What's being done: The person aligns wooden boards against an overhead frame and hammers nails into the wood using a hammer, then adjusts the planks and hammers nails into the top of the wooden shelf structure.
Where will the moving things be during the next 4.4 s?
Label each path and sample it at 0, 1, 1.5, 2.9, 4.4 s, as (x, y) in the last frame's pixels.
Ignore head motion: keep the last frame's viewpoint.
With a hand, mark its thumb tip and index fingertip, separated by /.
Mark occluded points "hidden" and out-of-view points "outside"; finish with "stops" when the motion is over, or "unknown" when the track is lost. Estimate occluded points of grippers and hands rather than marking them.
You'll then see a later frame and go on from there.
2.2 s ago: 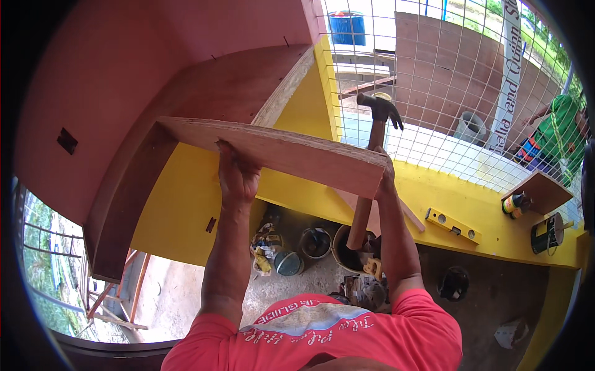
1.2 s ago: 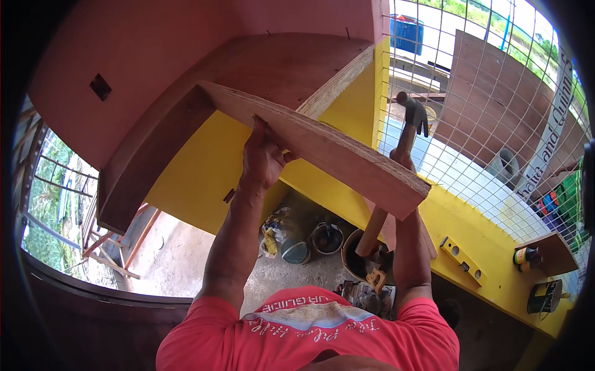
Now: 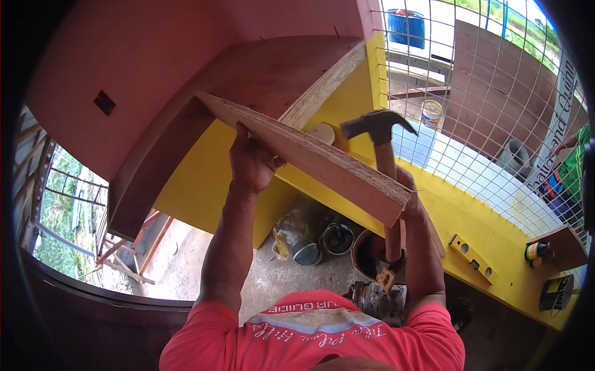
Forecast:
claw hammer with wooden handle: (386, 167) (339, 168) (357, 162) (209, 220) (263, 164)
long plywood board: (302, 156) (263, 198) (257, 195) (295, 128) (312, 117)
left hand: (237, 124)/(271, 121) (226, 135)/(260, 127) (224, 137)/(251, 131) (241, 208)/(234, 203) (266, 180)/(262, 176)
right hand: (388, 176)/(378, 172) (363, 169)/(355, 171) (372, 164)/(364, 170) (423, 166)/(466, 137) (424, 150)/(433, 150)

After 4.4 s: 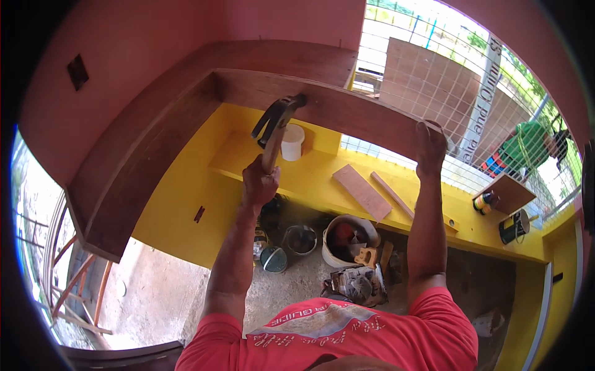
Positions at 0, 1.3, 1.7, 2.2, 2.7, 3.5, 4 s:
claw hammer with wooden handle: (271, 151) (213, 135) (207, 137) (230, 181) (249, 169) (230, 207) (211, 172)
long plywood board: (330, 105) (325, 100) (319, 111) (326, 107) (325, 106) (301, 155) (333, 115)
left hand: (275, 166)/(269, 163) (227, 140)/(212, 132) (220, 143)/(206, 139) (256, 179)/(241, 169) (266, 167)/(256, 161) (241, 224)/(233, 213) (220, 183)/(216, 186)
right hand: (420, 121)/(422, 122) (420, 123)/(421, 136) (417, 131)/(417, 132) (417, 129)/(416, 137) (422, 126)/(419, 137) (382, 214)/(395, 213) (425, 149)/(426, 144)

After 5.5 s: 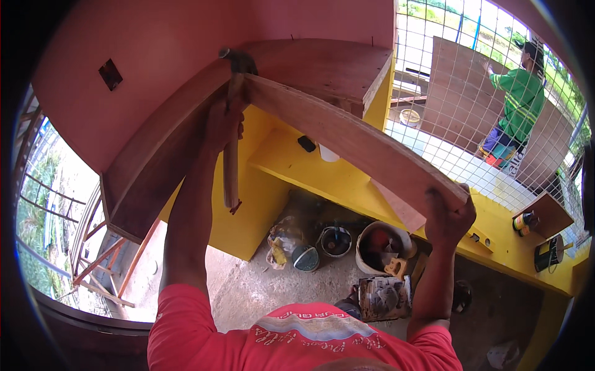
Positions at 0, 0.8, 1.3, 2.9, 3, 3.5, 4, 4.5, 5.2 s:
claw hammer with wooden handle: (232, 116) (201, 91) (229, 93) (349, 232) (355, 228) (398, 224) (403, 210) (403, 204) (409, 201)
long plywood board: (353, 139) (366, 127) (375, 128) (411, 226) (411, 226) (416, 230) (416, 227) (420, 228) (422, 228)
left hand: (241, 100)/(241, 106) (229, 82)/(225, 81) (227, 111)/(217, 88) (352, 244)/(350, 236) (359, 241)/(357, 232) (394, 233)/(391, 225) (405, 219)/(401, 216) (405, 218)/(403, 215) (412, 212)/(408, 209)
right hand: (431, 189)/(438, 182) (442, 161)/(448, 151) (440, 150)/(456, 153) (425, 277)/(420, 265) (425, 277)/(421, 266) (428, 279)/(421, 269) (436, 279)/(433, 267) (442, 277)/(441, 266) (445, 278)/(444, 266)

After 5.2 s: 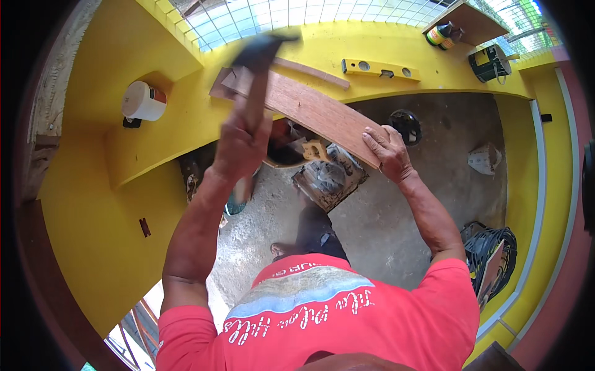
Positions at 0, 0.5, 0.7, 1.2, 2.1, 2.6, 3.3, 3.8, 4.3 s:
claw hammer with wooden handle: (253, 107) (263, 126) (255, 127) (240, 164) (245, 156) (265, 106) (270, 124) (256, 129) (205, 137)
long plywood board: (307, 109) (309, 107) (312, 109) outside (331, 9) (361, 35) (334, 28) (295, 38) (348, 94)
left hand: (268, 119)/(261, 117) (266, 132)/(260, 127) (257, 140)/(248, 135) (249, 165)/(240, 164) (256, 169)/(256, 167) (259, 88)/(274, 103) (255, 94)/(283, 111) (254, 76)/(265, 103) (206, 113)/(213, 119)
right hand: (376, 148)/(367, 136) (374, 152)/(364, 138) (382, 145)/(375, 132) outside outside (410, 0)/outside outside outside (420, 134)/(431, 128)

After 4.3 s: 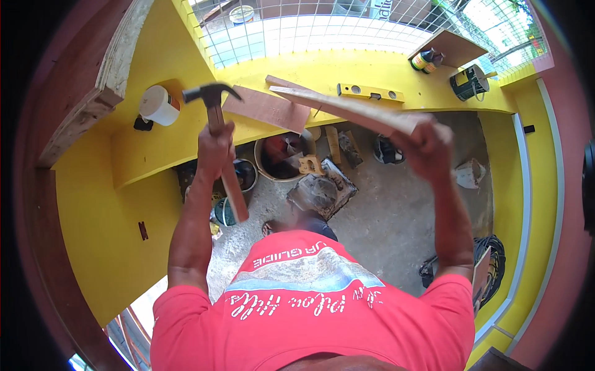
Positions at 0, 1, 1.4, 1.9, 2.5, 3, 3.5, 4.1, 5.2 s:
claw hammer with wooden handle: (221, 141) (268, 169) (246, 171) (262, 144) (265, 108) (265, 115) (259, 115) (245, 142) (251, 118)
long plywood board: (344, 109) (325, 168) (335, 160) (335, 154) (344, 154) (347, 150) (350, 145) (342, 145) (350, 130)
left hand: (226, 119)/(229, 126) (281, 163)/(275, 156) (260, 174)/(251, 179) (270, 149)/(262, 147) (279, 118)/(270, 115) (275, 126)/(264, 121) (269, 119)/(259, 114) (252, 148)/(245, 142) (264, 125)/(253, 121)
right hand: (397, 136)/(406, 132) (336, 177)/(347, 180) (353, 171)/(363, 173) (350, 162)/(358, 166) (360, 162)/(370, 167) (364, 154)/(376, 161) (367, 144)/(383, 153) (359, 142)/(374, 152) (361, 124)/(387, 126)

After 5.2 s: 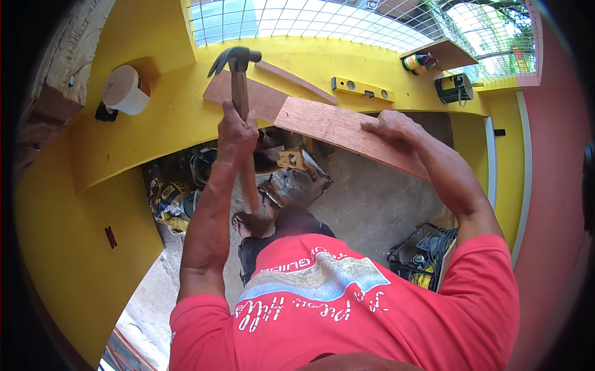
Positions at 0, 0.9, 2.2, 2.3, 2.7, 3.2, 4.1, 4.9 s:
claw hammer with wooden handle: (241, 109) (250, 132) (119, 287) (104, 291) (86, 272) (74, 263) hidden hidden
long plywood board: (351, 132) (367, 126) (280, 57) stops
left hand: (256, 118)/(243, 112) (262, 133)/(252, 130) (137, 277)/(124, 280) (121, 281)/(108, 285) (108, 266)/(92, 268) (97, 250)/(81, 253) unknown
right hand: (363, 127)/(385, 130) (362, 113)/(383, 116) unknown

